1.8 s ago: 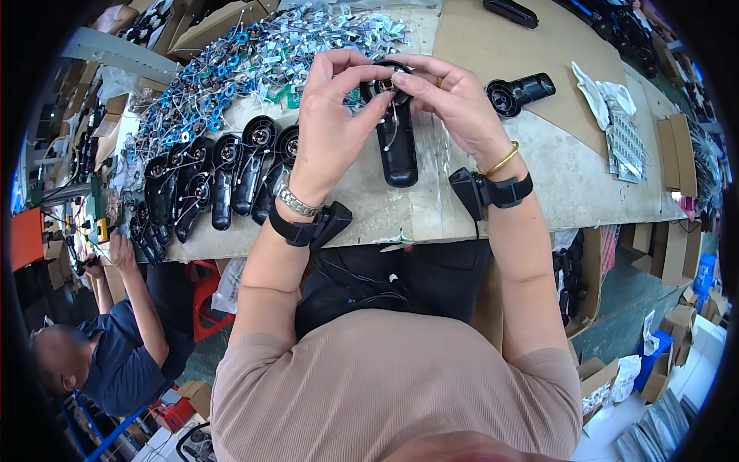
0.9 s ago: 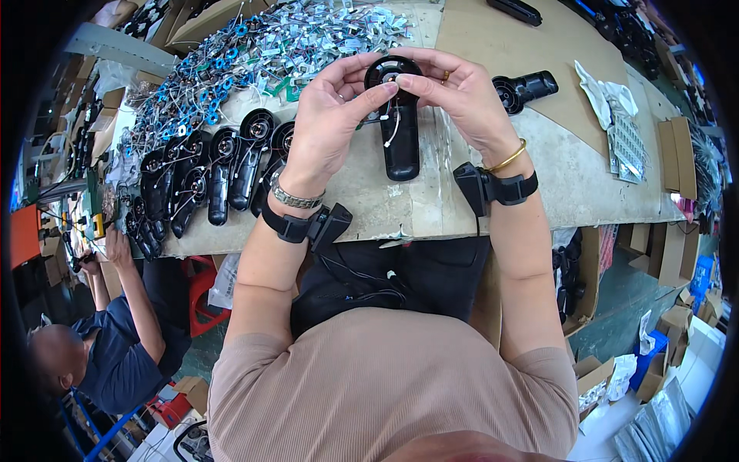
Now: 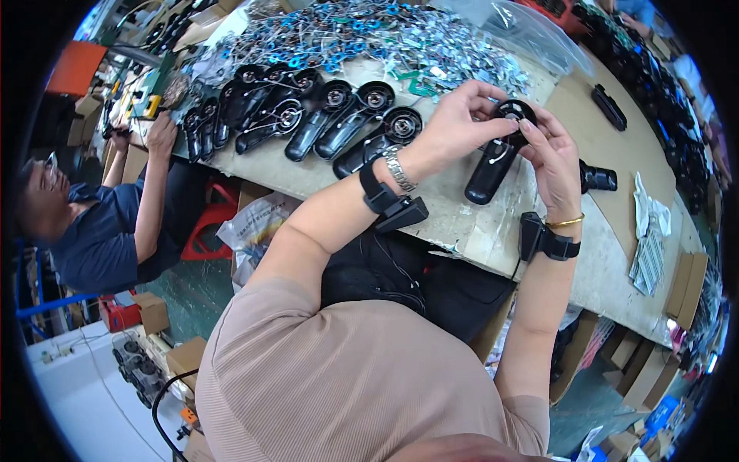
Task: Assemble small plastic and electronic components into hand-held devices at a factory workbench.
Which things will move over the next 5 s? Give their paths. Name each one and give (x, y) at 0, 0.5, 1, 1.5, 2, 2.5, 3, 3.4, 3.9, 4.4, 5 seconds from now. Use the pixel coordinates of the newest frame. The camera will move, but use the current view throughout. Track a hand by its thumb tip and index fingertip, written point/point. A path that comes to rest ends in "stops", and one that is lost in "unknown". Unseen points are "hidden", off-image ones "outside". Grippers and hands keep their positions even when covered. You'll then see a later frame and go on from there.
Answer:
black plastic fan housing with wires: (499, 152) (490, 163) stops
left hand: (511, 127)/(504, 99) (504, 130)/(500, 108) stops

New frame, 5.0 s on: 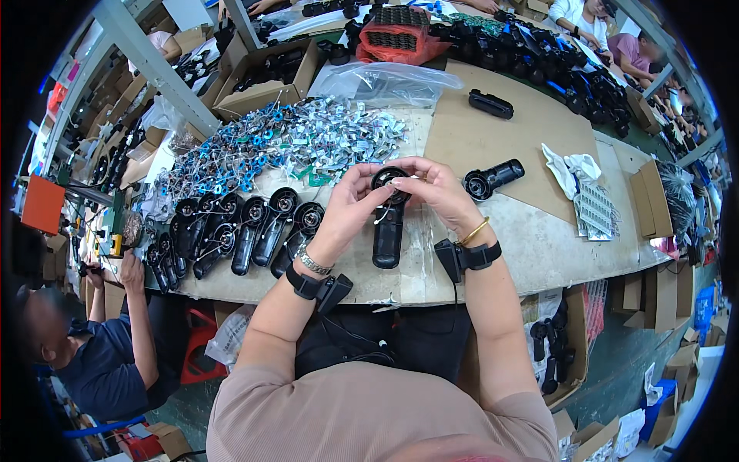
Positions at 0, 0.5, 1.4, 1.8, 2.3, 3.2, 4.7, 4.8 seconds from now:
black plastic fan housing with wires: (388, 218) (389, 218) (387, 219) (387, 219) (380, 256) (346, 236) (342, 230) (342, 230)
left hand: (391, 189)/(384, 169) (390, 188)/(384, 169) (387, 187)/(385, 170) (388, 186)/(383, 170) (382, 228)/(372, 202) (357, 262)/(353, 240) (209, 230)/(202, 218) (218, 229)/(212, 215)
right hand: (398, 182)/(389, 167) (397, 182)/(389, 167) (398, 180)/(388, 167) (396, 181)/(386, 166) (384, 215)/(369, 200) (374, 219)/(361, 200) (377, 210)/(365, 196) (377, 207)/(365, 194)

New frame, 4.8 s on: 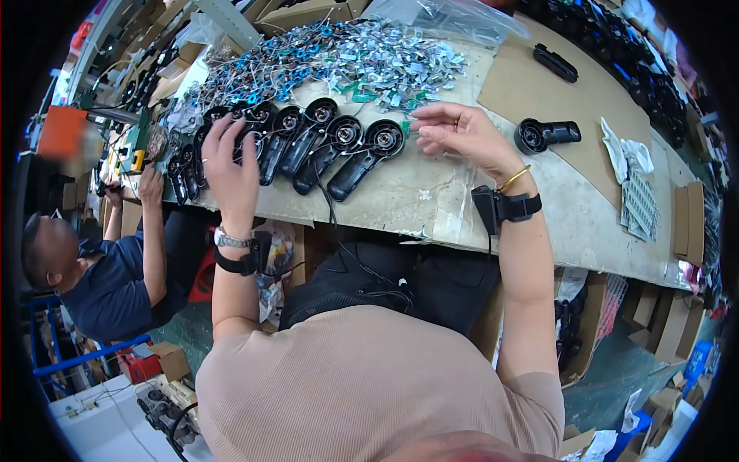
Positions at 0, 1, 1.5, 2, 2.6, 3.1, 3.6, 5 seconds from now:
black plastic fan housing: (547, 134) (547, 134) (547, 134) (547, 134) (547, 134) (561, 134) (565, 118) (460, 92)
small circuit board with lead wire: hidden (461, 82) (455, 88) (457, 87) (453, 93) (449, 97) (452, 97) (501, 75)
left hand: (247, 133)/(242, 119) (422, 75)/(432, 59) (421, 95)/(429, 82) (420, 102)/(420, 98) (508, 128)/(506, 108) (537, 154)/(535, 133) (542, 141)/(545, 120) (428, 64)/(454, 68)
right hand: (426, 131)/(414, 117) (471, 82)/(459, 79) (468, 90)/(460, 77) (463, 91)/(453, 78) (463, 87)/(454, 79) (458, 99)/(445, 87) (458, 99)/(445, 87) (506, 81)/(501, 69)

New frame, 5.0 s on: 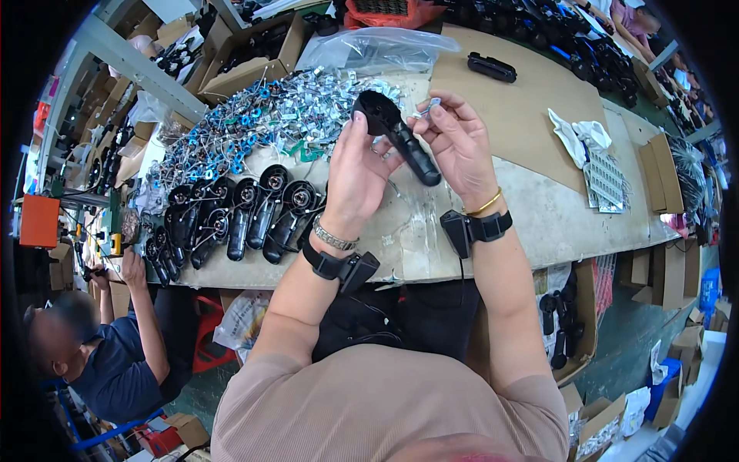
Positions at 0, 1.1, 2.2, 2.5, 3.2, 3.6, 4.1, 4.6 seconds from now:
black plastic fan housing: (397, 134) (426, 144) (375, 128) (361, 129) (360, 129) (357, 129) (354, 132) (352, 133)
small circuit board with lead wire: (433, 105) (458, 96) (435, 102) (428, 107) (425, 110) (423, 111) (413, 118) (401, 128)
left hand: (359, 116)/(387, 110) (409, 161)/(410, 125) (389, 133)/(397, 121) (367, 127)/(372, 120) (378, 132)/(368, 121) (382, 134)/(365, 119) (379, 133)/(357, 117) (376, 138)/(358, 124)
right hand: (439, 110)/(432, 98) (465, 98)/(463, 91) (438, 106)/(441, 96) (431, 115)/(436, 100) (424, 116)/(429, 98) (422, 118)/(426, 100) (411, 128)/(415, 108) (400, 141)/(399, 116)

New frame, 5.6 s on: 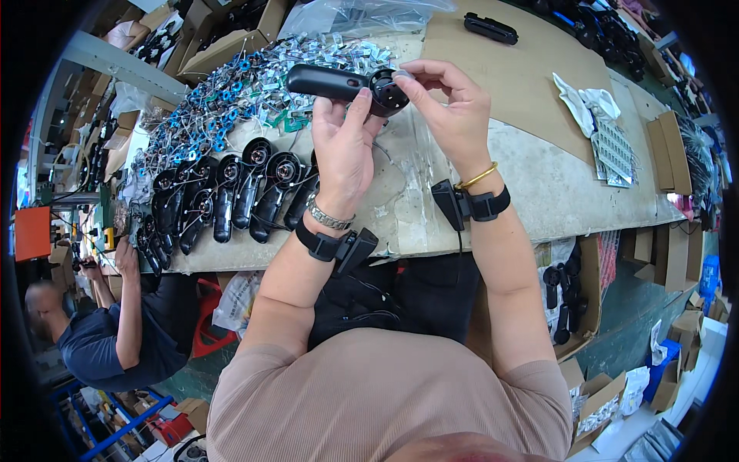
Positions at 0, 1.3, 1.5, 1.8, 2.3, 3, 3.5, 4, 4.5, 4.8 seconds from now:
black plastic fan housing: (348, 87) (418, 116) (417, 113) (415, 116) (424, 107) (417, 116) (412, 115) (414, 114) (418, 115) (406, 115)
small ring component with white wire: hidden hidden hidden hidden hidden hidden (194, 137) (291, 106) (403, 98) (390, 93)
left hand: (368, 94)/(353, 81) (384, 105)/(376, 89) (396, 106)/(386, 89) (403, 108)/(396, 99) (299, 95)/(289, 77) (212, 142)/(203, 149) (199, 137)/(191, 135) (294, 114)/(289, 95) (397, 109)/(395, 87) (390, 102)/(380, 73)
right hand: (404, 83)/(405, 69) (409, 76)/(403, 69) (412, 74)/(411, 60) (408, 79)/(411, 62) (418, 71)/(418, 62) (412, 77)/(409, 67) (409, 79)/(406, 68) (416, 76)/(409, 65) (421, 76)/(414, 62) (416, 75)/(405, 61)

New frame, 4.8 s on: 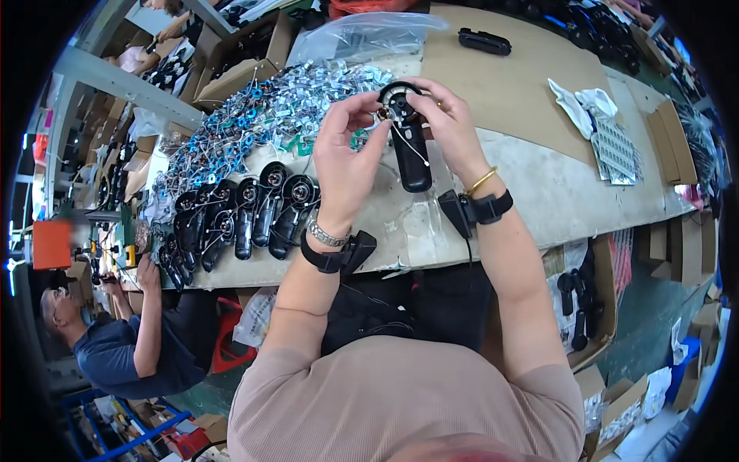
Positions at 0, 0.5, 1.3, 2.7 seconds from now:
black plastic fan housing: (408, 136) (401, 148) stops
left hand: (390, 125)/(379, 99) (389, 129)/(374, 99) (385, 121)/(364, 97) (385, 123)/(374, 101)
right hand: (413, 97)/(402, 84) (404, 105)/(386, 94) (396, 106)/(385, 94) (393, 117)/(383, 92)

